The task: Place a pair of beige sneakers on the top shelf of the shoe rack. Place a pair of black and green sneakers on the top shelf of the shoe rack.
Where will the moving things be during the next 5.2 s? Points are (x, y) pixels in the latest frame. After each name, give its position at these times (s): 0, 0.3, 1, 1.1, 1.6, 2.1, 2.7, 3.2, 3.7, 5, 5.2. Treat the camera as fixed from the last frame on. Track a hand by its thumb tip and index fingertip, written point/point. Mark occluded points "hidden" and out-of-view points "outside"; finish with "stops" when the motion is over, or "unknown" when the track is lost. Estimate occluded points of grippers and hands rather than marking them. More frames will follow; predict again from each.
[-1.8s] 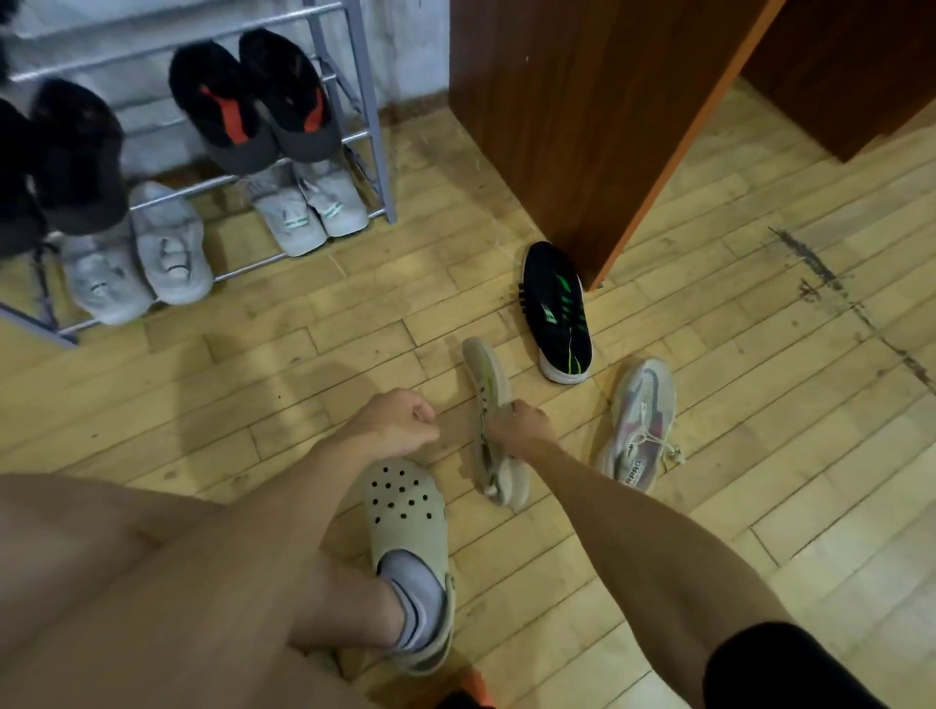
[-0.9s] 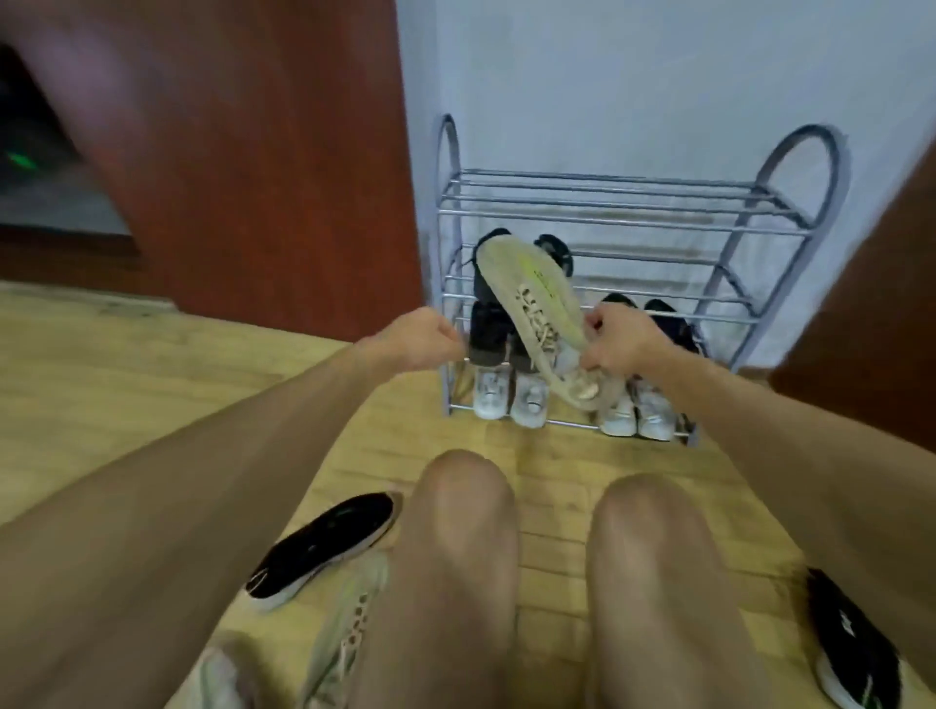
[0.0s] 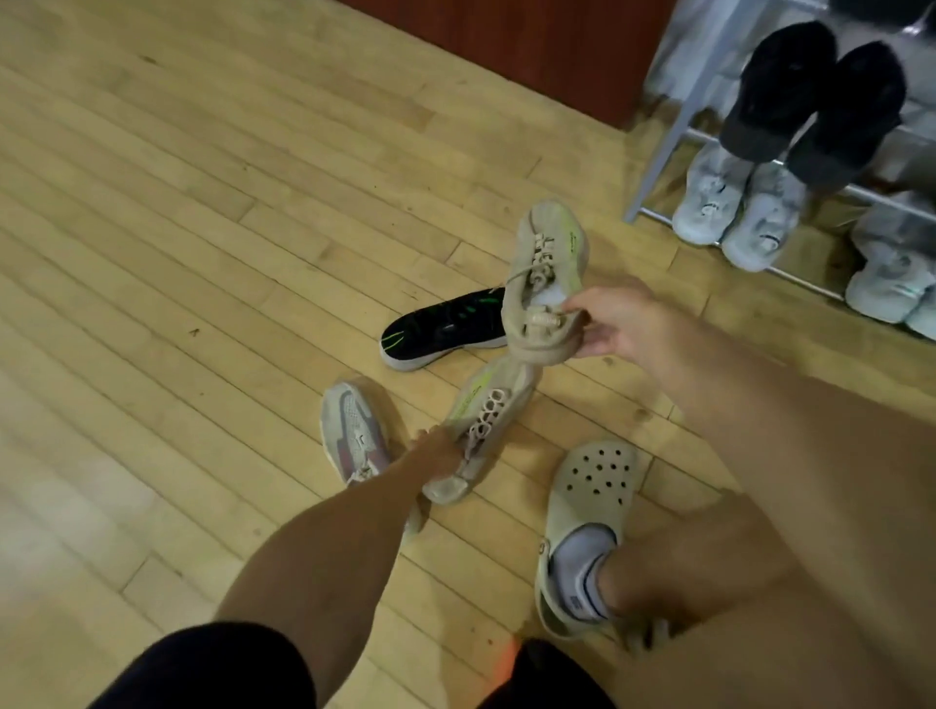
beige sneaker with lime stripe: (544, 282) (569, 334) (741, 217) (853, 172) outside outside outside outside stops
beige sneaker with lime stripe: (481, 421) (481, 427) (612, 257) (682, 192) outside outside outside outside stops
left hand: (457, 451)/(446, 440) (469, 459)/(435, 444) (584, 325)/(571, 309) (638, 278)/(620, 254) outside outside outside outside outside outside outside
right hand: (563, 313)/(560, 309) (578, 368)/(582, 368) (783, 293)/(781, 277) (910, 264)/(902, 247) outside outside outside outside outside outside outside

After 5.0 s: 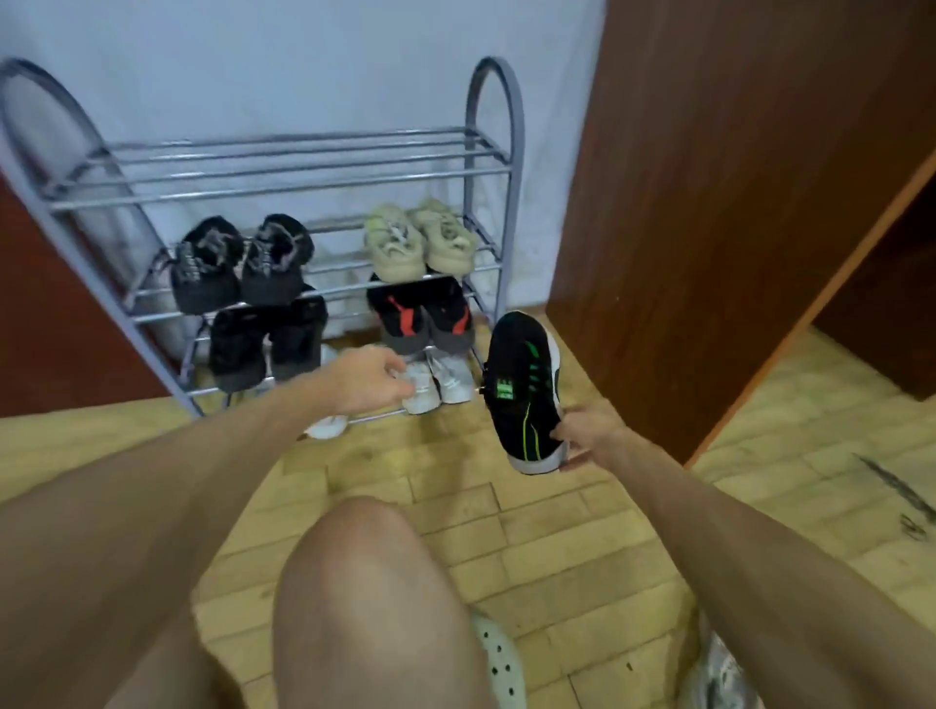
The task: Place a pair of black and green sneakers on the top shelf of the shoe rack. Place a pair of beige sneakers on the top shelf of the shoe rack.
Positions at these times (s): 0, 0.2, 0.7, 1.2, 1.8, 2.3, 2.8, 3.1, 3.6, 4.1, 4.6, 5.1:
black and green sneaker: (525, 390) (429, 328) (131, 456) (221, 589) (240, 610) (224, 562) (200, 289) (256, 163) (278, 164) (254, 154) (256, 145) (256, 145)
black and green sneaker: (110, 677) (110, 677) (110, 677) (110, 677) (127, 682) (104, 625) (8, 317) (89, 159) (200, 171) (178, 163) (185, 149) (185, 149)
left hand: (416, 386)/(410, 372) (270, 383)/(274, 390) outside outside outside (91, 673)/(80, 675) outside (10, 198)/outside (140, 158)/(138, 157) (102, 145)/(110, 149) outside outside
right hand: (550, 441)/(549, 435) (472, 387)/(457, 370) (122, 479)/(127, 476) (200, 606)/(221, 588) (220, 671)/(241, 653) (228, 589)/(237, 580) (227, 345)/(230, 327) (284, 221)/(268, 210) (279, 164)/(277, 160) (253, 155)/(260, 168) outside outside

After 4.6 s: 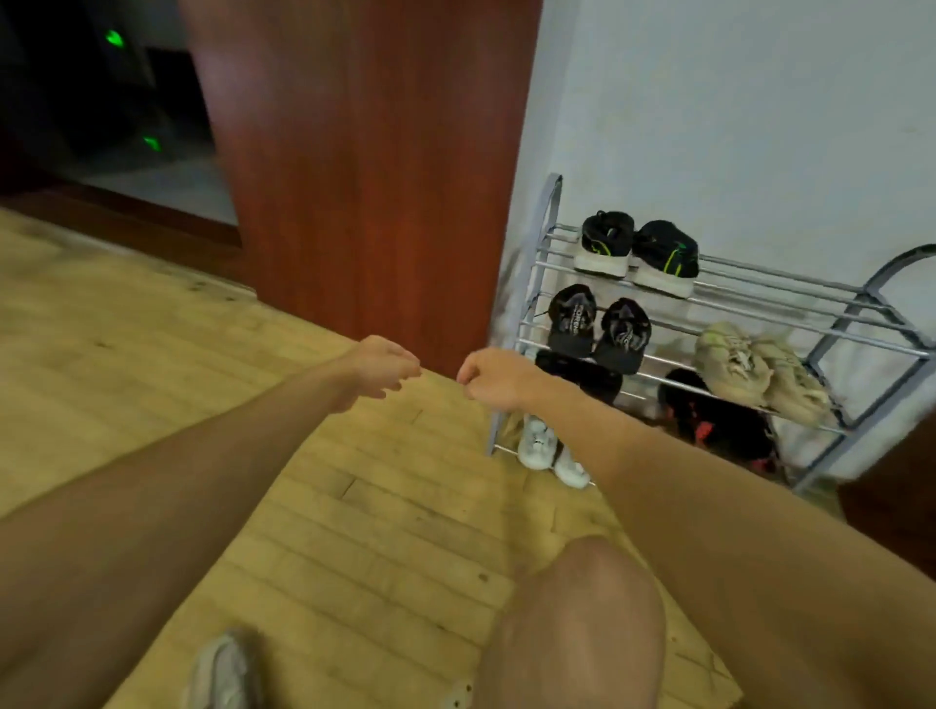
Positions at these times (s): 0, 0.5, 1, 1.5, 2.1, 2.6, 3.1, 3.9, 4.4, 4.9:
beige sneaker with grey and pink panels: (222, 675) (222, 675) outside (295, 669) (502, 455) outside outside outside outside outside
left hand: (422, 369)/(425, 368) (270, 624)/(274, 621) outside outside (480, 454)/(492, 456) (871, 563)/(844, 543) outside outside (856, 655)/(855, 639) (807, 372)/(807, 368)
right hand: (466, 380)/(462, 387) (325, 579)/(308, 576) (377, 624)/(368, 622) (376, 625)/(369, 632) (506, 468)/(506, 461) (874, 594)/(861, 554) outside outside outside outside/(935, 430)

